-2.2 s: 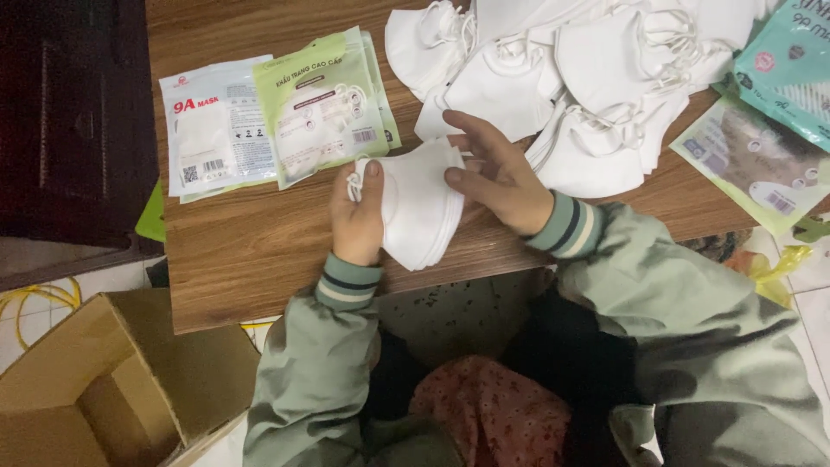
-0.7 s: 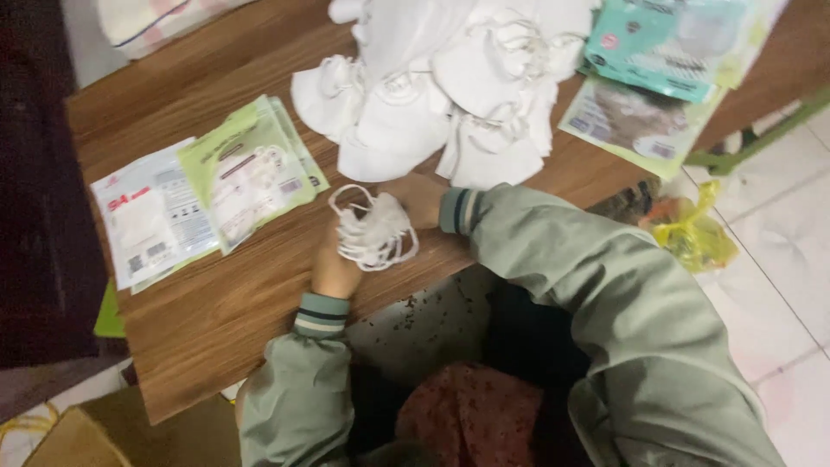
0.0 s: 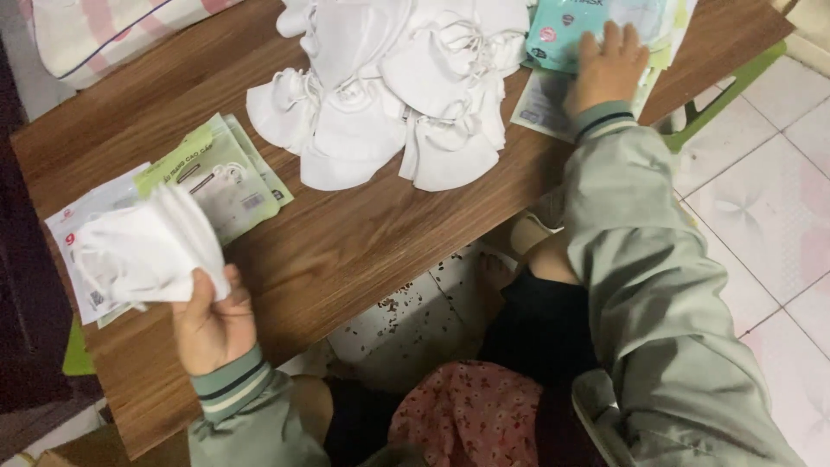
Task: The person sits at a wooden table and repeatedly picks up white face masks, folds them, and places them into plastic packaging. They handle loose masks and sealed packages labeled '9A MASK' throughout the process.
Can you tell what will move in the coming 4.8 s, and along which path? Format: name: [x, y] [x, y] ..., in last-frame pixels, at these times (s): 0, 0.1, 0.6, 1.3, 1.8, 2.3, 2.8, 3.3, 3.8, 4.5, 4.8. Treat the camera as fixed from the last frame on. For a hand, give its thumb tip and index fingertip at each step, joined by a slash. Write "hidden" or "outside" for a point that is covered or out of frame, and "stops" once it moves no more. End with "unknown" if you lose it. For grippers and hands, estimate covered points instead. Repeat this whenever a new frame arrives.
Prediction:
stack of white face masks: [153, 249] [127, 265] [77, 320] outside [53, 359] [356, 293] [358, 248] [421, 162] [345, 285] [344, 293] [370, 298]
teal mask package: [590, 31] [594, 32] [601, 12] [432, 102] [235, 285] [246, 307] [246, 307] [267, 298] [276, 308] [254, 307] [247, 316]
left hand: [206, 273]/[178, 249] [181, 289]/[152, 269] [143, 332]/[110, 320] [74, 388]/[41, 389] [99, 365]/[102, 361] [338, 320]/[339, 301] [341, 296]/[315, 275] [342, 309]/[307, 289] [338, 291]/[321, 281] [285, 306]/[280, 294] [318, 302]/[303, 285]
right hand: [577, 88]/[588, 34] [579, 93]/[597, 50] [580, 94]/[590, 53] [435, 108]/[440, 101] [235, 307]/[244, 302] [383, 239]/[353, 245] [359, 262]/[351, 228] [416, 177]/[420, 149] [346, 287]/[323, 251] [336, 291]/[326, 274] [339, 294]/[339, 289]

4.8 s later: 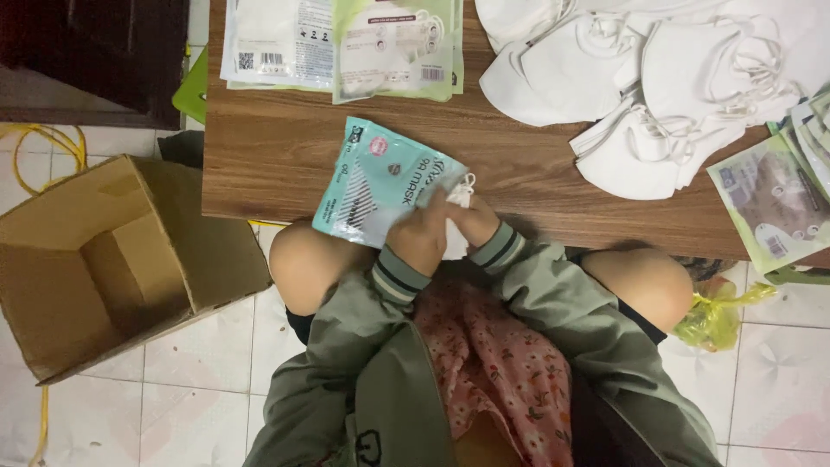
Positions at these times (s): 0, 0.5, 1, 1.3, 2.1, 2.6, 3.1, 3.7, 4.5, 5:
teal mask package: [386, 184] [457, 193] [434, 195] [440, 182] [405, 163] [298, 13] [294, 6] stops
left hand: [440, 210]/[440, 187] [481, 237]/[456, 201] [409, 196]/[398, 186] [428, 210]/[440, 201] [385, 194]/[399, 161] [299, 84]/[312, 31] [476, 165]/[462, 118] [492, 172]/[478, 126] [483, 176]/[469, 130] [481, 155]/[474, 122]
right hand: [434, 200]/[432, 194] [459, 188]/[456, 186] [482, 164]/[478, 168] [550, 144]/[552, 133] [497, 244]/[473, 209] [538, 200]/[519, 155] outside outside outside [629, 54]/[631, 25]

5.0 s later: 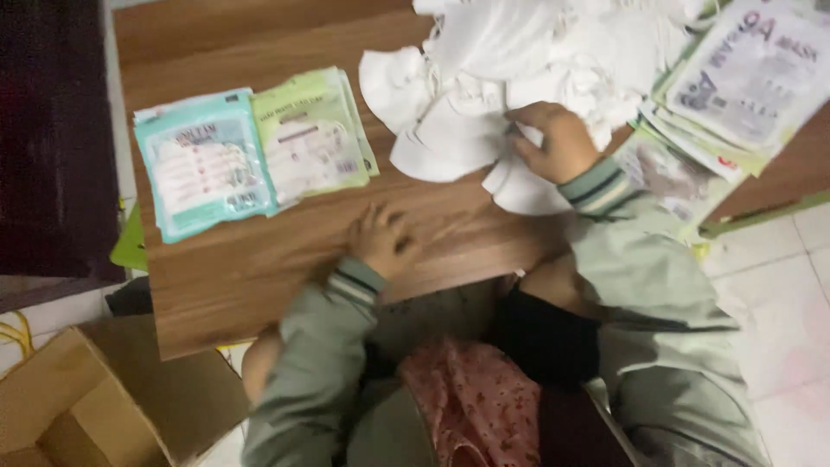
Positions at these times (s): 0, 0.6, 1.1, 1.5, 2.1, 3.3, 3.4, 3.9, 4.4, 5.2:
white face mask: [456, 127] [458, 137] [473, 114] [406, 212] [381, 193] [383, 190] [384, 191] [386, 194] [393, 214] [354, 185]
white face mask: hidden hidden hidden [458, 141] [458, 141] [487, 110] [496, 114] [447, 202] [429, 217] hidden
left hand: [419, 241]/[406, 212] [403, 212]/[396, 187] [381, 196]/[376, 179] [386, 196]/[393, 194] [349, 179]/[359, 169] [351, 178]/[365, 180] [351, 177]/[366, 183] [361, 177]/[372, 171] [391, 190]/[401, 184] [317, 176]/[324, 165]
right hand: [512, 137]/[505, 115] [461, 170]/[454, 138] [483, 139]/[469, 129] [435, 207]/[429, 197] [466, 165]/[459, 141] [496, 119]/[484, 103] [504, 103]/[499, 88] [449, 187]/[440, 189] [423, 202]/[418, 206] [458, 185]/[445, 162]

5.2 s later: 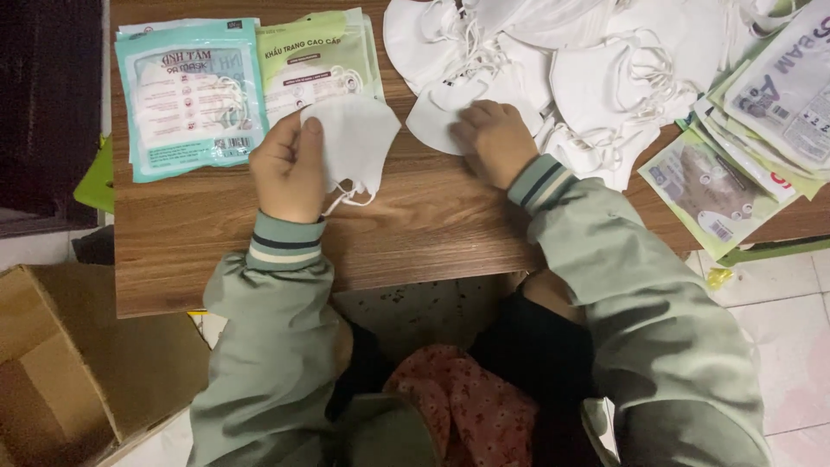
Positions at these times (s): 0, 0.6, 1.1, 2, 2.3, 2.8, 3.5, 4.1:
white face mask: [350, 143] [348, 144] [350, 142] [364, 151] [381, 175] [385, 180] [378, 160] [378, 162]
white face mask: [464, 106] [464, 107] [459, 105] [465, 106] [423, 179] [417, 181] hidden hidden
white face mask: hidden hidden hidden hidden hidden [472, 207] [460, 188] [465, 178]
left hand: [308, 127]/[317, 115] [306, 124]/[317, 111] [307, 123]/[318, 112] [333, 128]/[347, 120] [368, 140]/[378, 134] [383, 145]/[394, 140] [339, 141]/[355, 128] [360, 141]/[367, 131]
right hand: [465, 156]/[453, 130] [457, 144]/[460, 137] [452, 143]/[449, 128] [478, 93]/[471, 90] [431, 147]/[423, 159] [425, 149]/[418, 159] [452, 176]/[458, 147] [463, 171]/[466, 151]

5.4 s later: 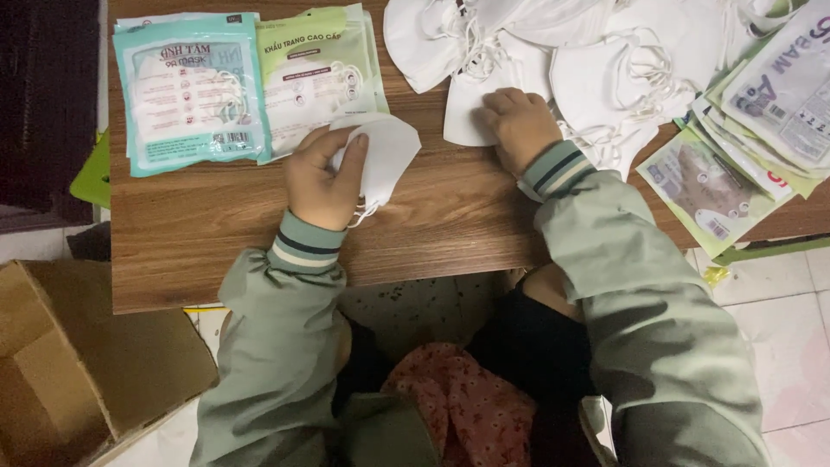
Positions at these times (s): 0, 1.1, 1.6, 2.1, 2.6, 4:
white face mask: [380, 156] [372, 155] [384, 172] [411, 186] [422, 189] [392, 160]
white face mask: [485, 104] [478, 100] [434, 175] [435, 189] [435, 192] hidden
left hand: [359, 138]/[364, 132] [347, 135]/[356, 124] [377, 143]/[390, 145] [387, 145]/[403, 148] [396, 154]/[407, 156] [363, 141]/[359, 116]
right hand: [499, 143]/[484, 118] [518, 77]/[511, 72] [449, 141]/[436, 142] [442, 150]/[429, 154] [436, 152]/[426, 154] [446, 141]/[446, 138]

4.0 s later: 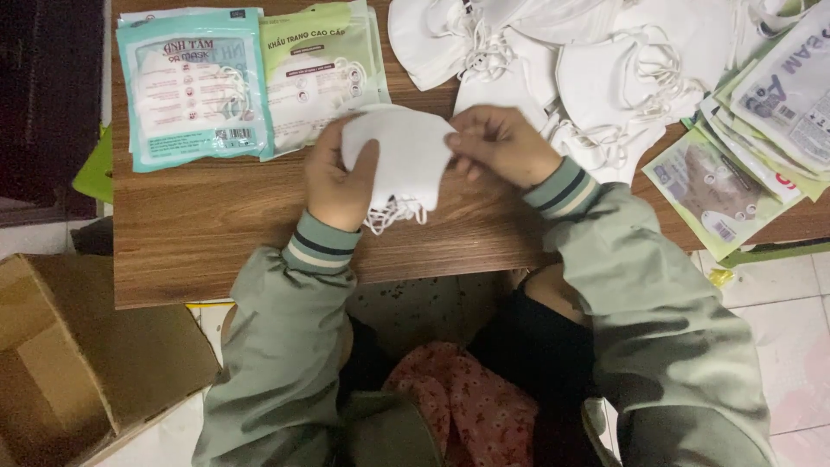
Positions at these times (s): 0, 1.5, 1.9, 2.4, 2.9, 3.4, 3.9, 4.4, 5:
white face mask: [396, 158] [394, 160] [386, 163] [391, 160] [389, 161] [388, 161] [379, 157] [404, 176] [394, 160]
white face mask: hidden [457, 160] [437, 190] hidden hidden hidden hidden hidden hidden
white face mask: hidden [500, 94] [500, 94] [500, 94] [496, 99] [500, 93] [462, 147] [434, 181] hidden
left hand: [366, 138]/[362, 112] [361, 131]/[376, 130] [366, 131]/[395, 138] [375, 141]/[379, 137] [363, 139]/[370, 137] [362, 139]/[366, 134] [354, 135]/[361, 135] [378, 142]/[394, 146] [350, 135]/[355, 128]
right hand: [451, 139]/[450, 136] [461, 142]/[451, 147] [454, 151]/[448, 159] [476, 138]/[470, 123] [513, 136]/[493, 115] [514, 109]/[501, 108] [486, 124]/[476, 122] [447, 144]/[447, 161] [502, 142]/[485, 114]

